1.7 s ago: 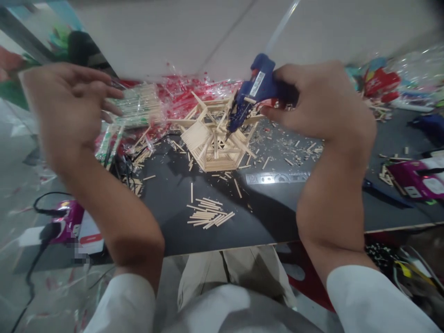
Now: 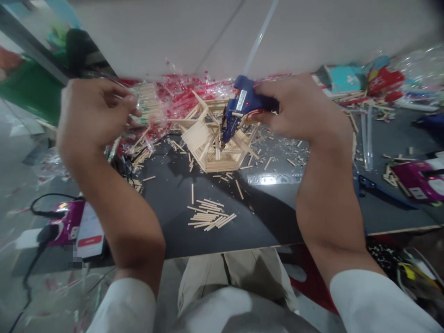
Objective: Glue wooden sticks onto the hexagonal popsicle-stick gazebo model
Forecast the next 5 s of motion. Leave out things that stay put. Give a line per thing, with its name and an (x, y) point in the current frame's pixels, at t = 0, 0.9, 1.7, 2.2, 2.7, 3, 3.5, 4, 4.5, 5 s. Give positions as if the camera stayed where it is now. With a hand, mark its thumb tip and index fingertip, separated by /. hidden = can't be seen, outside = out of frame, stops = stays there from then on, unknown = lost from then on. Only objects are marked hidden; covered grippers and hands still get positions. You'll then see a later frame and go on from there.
blue hot glue gun: (241, 103) (249, 90) (247, 95) (241, 100) (240, 102) (239, 103) (255, 79) (249, 81) stops
left hand: (134, 105)/(138, 102) (143, 100)/(145, 102) (146, 107)/(148, 108) (148, 108)/(149, 108) (148, 108)/(149, 108) (148, 108)/(148, 108) (147, 109)/(148, 109) (149, 110)/(150, 111) stops
right hand: (250, 116)/(253, 114) (253, 121)/(258, 101) (249, 120)/(258, 107) (251, 120)/(253, 111) (250, 120)/(252, 112) (250, 119)/(251, 111) (264, 101)/(259, 88) (259, 101)/(253, 85) (258, 102)/(250, 87) (257, 100)/(250, 83)

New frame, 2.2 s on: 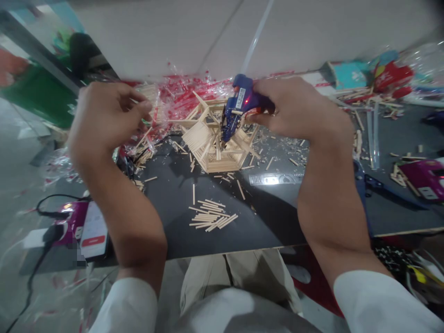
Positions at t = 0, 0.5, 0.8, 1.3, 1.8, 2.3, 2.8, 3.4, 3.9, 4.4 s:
blue hot glue gun: (240, 101) (240, 102) (239, 103) (255, 79) (248, 81) (247, 83) (248, 81) (247, 81) (314, 59) (281, 135)
right hand: (251, 120)/(253, 111) (251, 120)/(252, 112) (250, 119)/(252, 111) (264, 101)/(259, 88) (259, 101)/(253, 85) (258, 102)/(250, 87) (257, 100)/(250, 83) (256, 97)/(252, 82) (303, 90)/(312, 78) (287, 143)/(284, 139)

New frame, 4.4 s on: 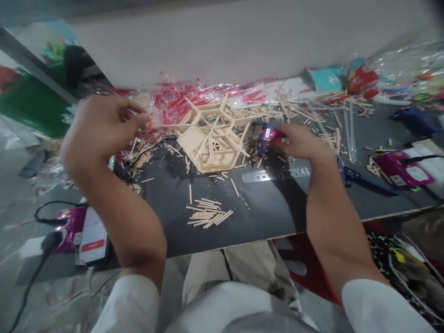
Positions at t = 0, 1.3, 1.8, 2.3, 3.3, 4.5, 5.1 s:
short wooden stick: hidden (217, 204) (213, 200) (210, 192) (219, 163) (212, 151) (213, 151)
left hand: (146, 120)/(145, 119) (168, 129)/(167, 135) (176, 131)/(167, 142) (197, 124)/(197, 128) (223, 155)/(213, 162) (201, 132)/(203, 131) (206, 132)/(208, 134)
right hand: (275, 143)/(272, 139) (226, 209)/(206, 208) (217, 203)/(209, 202) (218, 196)/(219, 196) (222, 175)/(220, 148) (211, 161)/(211, 141) (214, 161)/(210, 143)

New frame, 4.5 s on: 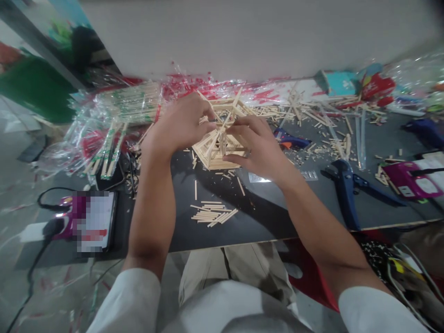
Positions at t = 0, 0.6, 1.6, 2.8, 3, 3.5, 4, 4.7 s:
blue hot glue gun: (287, 139) (287, 139) (287, 139) (287, 139) (287, 139) (283, 138) (295, 123) (256, 95)
left hand: (213, 126)/(214, 126) (218, 127)/(219, 129) (228, 129)/(226, 135) (220, 116)/(221, 125) (218, 103)/(214, 121) (156, 97)/(154, 101) (133, 104)/(132, 101) (173, 101)/(172, 98)
right hand: (221, 157)/(223, 136) (223, 157)/(221, 139) (223, 157)/(222, 147) (224, 156)/(223, 149) (231, 157)/(231, 142) (279, 149)/(289, 138) (291, 138)/(298, 125) (263, 113)/(266, 105)

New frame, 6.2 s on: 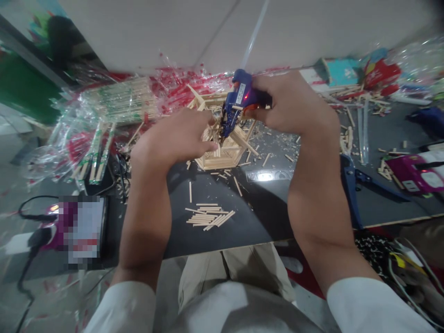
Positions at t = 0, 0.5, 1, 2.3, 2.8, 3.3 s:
blue hot glue gun: (239, 96) (238, 96) (242, 91) (249, 76) (248, 74) (249, 72)
right hand: (247, 115)/(245, 110) (247, 114)/(251, 109) (251, 113)/(256, 104) (256, 91)/(250, 82) (257, 91)/(249, 77) (258, 86)/(247, 72)

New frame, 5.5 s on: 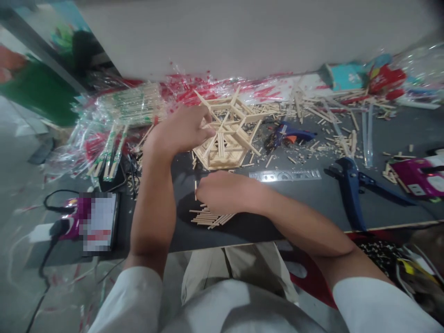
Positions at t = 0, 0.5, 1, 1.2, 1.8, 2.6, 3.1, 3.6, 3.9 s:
short wooden stick: hidden (238, 127) (238, 131) (235, 133) (234, 139) (226, 146) stops
left hand: (218, 133)/(214, 128) (274, 95)/(239, 135) (255, 105)/(244, 118) (254, 108)/(242, 105) (252, 119)/(244, 114) (221, 117)/(215, 114) (221, 120)/(215, 119) (219, 124)/(215, 123) (218, 124)/(217, 123)
right hand: (216, 199)/(215, 207) (252, 118)/(246, 132) (248, 121)/(240, 129) (243, 132)/(237, 117) (240, 143)/(228, 120) (234, 152)/(221, 135) (229, 151)/(220, 136) unknown

